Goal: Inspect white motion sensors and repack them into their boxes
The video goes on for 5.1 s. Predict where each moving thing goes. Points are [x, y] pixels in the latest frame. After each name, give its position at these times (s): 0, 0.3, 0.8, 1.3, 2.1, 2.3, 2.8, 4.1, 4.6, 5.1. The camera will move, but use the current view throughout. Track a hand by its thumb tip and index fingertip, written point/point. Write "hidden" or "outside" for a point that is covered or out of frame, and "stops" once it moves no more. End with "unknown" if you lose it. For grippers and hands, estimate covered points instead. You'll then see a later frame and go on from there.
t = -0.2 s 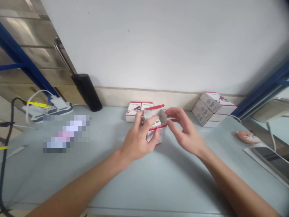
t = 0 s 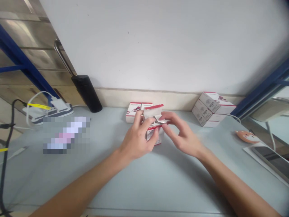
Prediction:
red and white sensor box: [154, 127] [157, 129] [162, 131] [159, 133] [159, 134] [158, 133] [164, 123] [136, 104] stops
red and white sensor box: [216, 102] [216, 102] [216, 102] [216, 102] [216, 102] [216, 102] [216, 102] [216, 102] [211, 100] [177, 105]
left hand: [156, 129]/[158, 122] [158, 131]/[150, 115] [157, 135]/[155, 119] [156, 132]/[150, 123] [157, 132]/[158, 121] [155, 129]/[158, 122] [160, 135]/[156, 115] [137, 116]/[140, 107] [133, 113]/[139, 106] [135, 114]/[138, 107]
right hand: [164, 126]/[161, 121] [166, 123]/[170, 110] [170, 119]/[167, 118] [165, 125]/[159, 119] [165, 127]/[159, 121] [166, 127]/[159, 121] [176, 112]/[171, 112] [213, 104]/[228, 100] [219, 99]/[225, 99] [191, 103]/[183, 105]

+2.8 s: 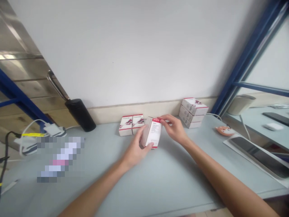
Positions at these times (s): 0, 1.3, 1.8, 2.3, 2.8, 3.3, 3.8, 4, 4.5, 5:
red and white sensor box: [152, 133] [127, 119] stops
red and white sensor box: [195, 106] [194, 106] [188, 106] [162, 114] [148, 127] [147, 132] [154, 135] [155, 144] [154, 144] [157, 145]
left hand: [151, 144]/[145, 126] [129, 130]/[131, 121] [125, 128]/[130, 120] [127, 128]/[130, 121] [150, 141]/[133, 122] [142, 142]/[148, 129] [142, 147]/[155, 140] [146, 152]/[160, 151] [145, 151]/[156, 146] [150, 150]/[154, 143]
right hand: [161, 121]/[158, 121] [192, 109]/[202, 104] [193, 105]/[198, 104] [173, 112]/[168, 113] [154, 127]/[144, 131] [156, 126]/[152, 121] [165, 117]/[164, 131] [157, 122]/[156, 132] [155, 125]/[153, 134] [154, 128]/[153, 132]

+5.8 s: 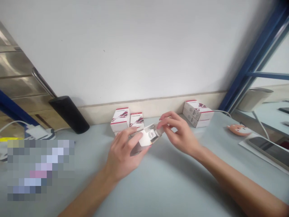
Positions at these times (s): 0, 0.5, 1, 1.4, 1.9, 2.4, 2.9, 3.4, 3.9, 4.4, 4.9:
red and white sensor box: [144, 138] [143, 137] [142, 134] [143, 138] [144, 134] [139, 131] [143, 138] [149, 142] [147, 134] [168, 113] [163, 117]
white motion sensor: hidden hidden hidden hidden hidden hidden hidden hidden [173, 119] [195, 106] [188, 109]
clear plastic bag: hidden hidden hidden hidden hidden hidden hidden hidden [177, 115] [200, 104] [193, 107]
white mounting bracket plate: [152, 134] [150, 132] [149, 130] [152, 132] [165, 116] [169, 126] [171, 127] stops
left hand: [146, 144]/[143, 136] [144, 141]/[143, 134] [142, 140]/[142, 132] [144, 140]/[145, 132] [143, 140]/[143, 130] [137, 137]/[132, 125] [145, 141]/[148, 134] [149, 146]/[156, 139] [147, 141]/[148, 126] [170, 117]/[171, 106] [161, 120]/[164, 115]
right hand: [164, 127]/[158, 129] [160, 128]/[158, 129] [165, 131]/[163, 132] [159, 131]/[152, 129] [163, 121]/[164, 120] [172, 124]/[169, 121] [157, 132]/[153, 132] [155, 130]/[154, 131] [184, 105]/[182, 107] [222, 98]/[221, 101] [211, 99]/[210, 103]

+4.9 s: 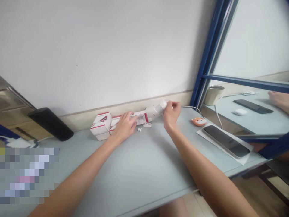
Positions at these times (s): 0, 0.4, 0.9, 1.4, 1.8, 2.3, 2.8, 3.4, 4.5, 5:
white motion sensor: [155, 111] [153, 113] [128, 133] [129, 139] [126, 140] [125, 140] [123, 137] [124, 141] [128, 146] [127, 145]
clear plastic bag: [159, 108] [156, 111] [131, 129] [139, 115] [137, 108] hidden hidden hidden hidden hidden
left hand: [136, 122]/[139, 117] [147, 129]/[149, 123] [125, 137]/[129, 132] [124, 138]/[131, 135] [123, 139]/[131, 135] [122, 139]/[131, 135] [119, 134]/[127, 131] [119, 138]/[129, 137] [124, 140]/[133, 147] [124, 139]/[134, 144]
right hand: [171, 101]/[170, 104] [166, 103]/[165, 106] [136, 118]/[136, 121] [147, 101]/[148, 102] [139, 102]/[139, 99] [131, 117]/[131, 114] [131, 117]/[131, 121] [134, 125]/[135, 134] [171, 94]/[167, 100] [162, 99]/[163, 102]

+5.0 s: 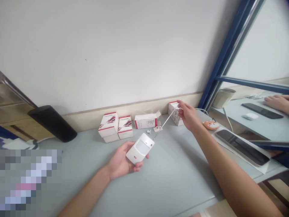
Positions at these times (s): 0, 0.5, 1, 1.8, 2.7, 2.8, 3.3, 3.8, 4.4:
white motion sensor: [140, 149] [140, 147] [140, 147] [139, 147] [136, 145] [136, 146] [133, 145] [132, 141] [135, 141]
left hand: [137, 142]/[147, 148] [137, 142]/[146, 148] [137, 142]/[145, 147] [136, 142]/[145, 148] [133, 141]/[142, 143] [134, 141]/[142, 143] [130, 140]/[140, 141] [129, 139]/[138, 138] [130, 139]/[139, 138]
right hand: [178, 100]/[177, 103] [176, 101]/[179, 101] [167, 109]/[179, 94] [168, 108]/[173, 102] [149, 129]/[157, 109] [148, 129]/[157, 112] [142, 136]/[148, 117] [143, 130]/[143, 125] [143, 114]/[143, 112]

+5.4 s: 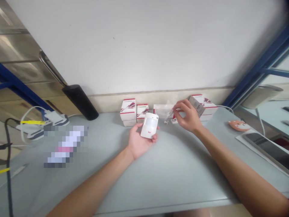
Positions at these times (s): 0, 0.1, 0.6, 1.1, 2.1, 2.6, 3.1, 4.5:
white motion sensor: [149, 125] [150, 125] [152, 126] [156, 128] [152, 126] [157, 125] [158, 122] [157, 126]
clear plastic bag: [168, 109] [168, 109] [166, 109] [167, 107] [158, 110] [161, 109] [162, 112] [157, 123]
left hand: [145, 124]/[154, 122] [145, 124]/[155, 122] [148, 124]/[155, 121] [153, 127]/[155, 117] [148, 120]/[159, 121] [157, 126]/[158, 121] [157, 126]/[154, 118] [160, 132]/[156, 124]
right hand: [176, 111]/[173, 111] [176, 111]/[173, 111] [173, 112]/[171, 112] [173, 111]/[172, 111] [159, 120]/[158, 124] [163, 125]/[161, 123] [163, 127]/[164, 125] [161, 137]/[158, 132]

